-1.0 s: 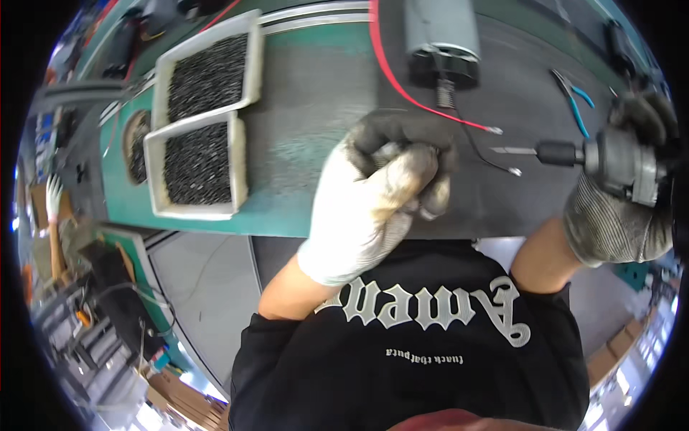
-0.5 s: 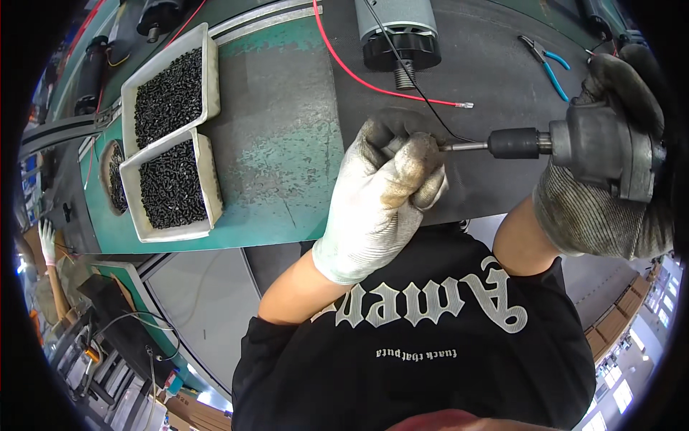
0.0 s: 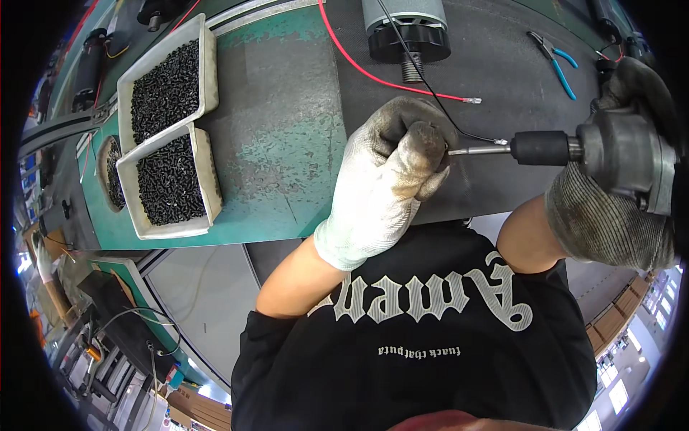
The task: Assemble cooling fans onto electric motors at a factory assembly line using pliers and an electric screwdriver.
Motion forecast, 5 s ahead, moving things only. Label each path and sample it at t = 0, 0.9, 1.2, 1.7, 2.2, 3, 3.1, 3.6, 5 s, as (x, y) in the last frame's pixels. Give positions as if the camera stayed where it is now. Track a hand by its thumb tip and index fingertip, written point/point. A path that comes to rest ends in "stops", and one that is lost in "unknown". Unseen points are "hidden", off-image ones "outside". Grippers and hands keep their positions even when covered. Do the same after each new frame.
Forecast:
grey and black power screwdriver: (628, 154) (581, 105) (548, 31) (526, 26) hidden (616, 53) stops
grey electric motor with black fan and wires: (406, 17) (406, 17) (406, 17) (404, 11) outside outside stops
blue-handled pliers: (551, 55) (551, 55) (551, 55) (551, 55) (551, 55) (551, 55) (551, 55) (549, 53) outside
left hand: (425, 138)/(444, 142) (440, 111)/(453, 158) (378, 77)/(415, 88) (402, 69)/(427, 74) (423, 81)/(408, 80) (114, 194)/(107, 195) (110, 178)/(105, 178) (111, 161)/(106, 161) unknown
right hand: (651, 115)/(631, 57) (634, 85)/(615, 44) unknown

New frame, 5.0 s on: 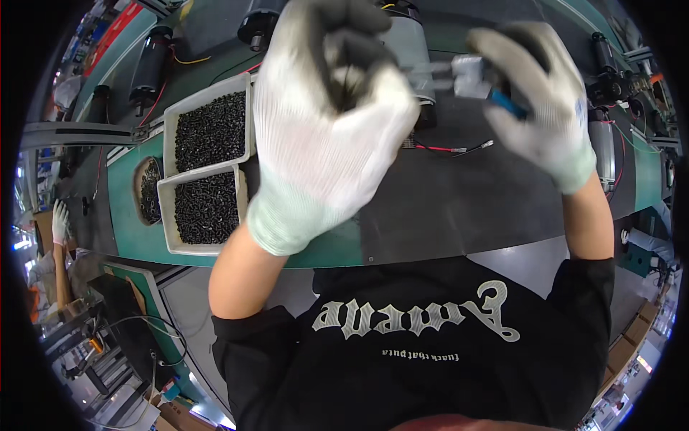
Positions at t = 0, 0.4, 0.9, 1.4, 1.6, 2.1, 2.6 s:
grey electric motor with black fan and wires: (409, 59) (396, 65) (435, 91) (449, 111) (438, 117) (504, 62) outside
blue-handled pliers: (482, 83) (451, 30) (564, 119) (552, 108) (531, 51) (519, 62) (511, 69)
left hand: (412, 32)/(381, 14) (390, 1)/(370, 23) (468, 169)/(429, 5) (469, 195)/(465, 65) (452, 208)/(439, 75) (505, 116)/(484, 13) (440, 166)/(437, 145)
right hand: (513, 81)/(485, 27) (454, 43)/(437, 35) (577, 144)/(542, 68) (474, 92)/(423, 27) (555, 66)/(526, 3) (455, 154)/(450, 107) outside

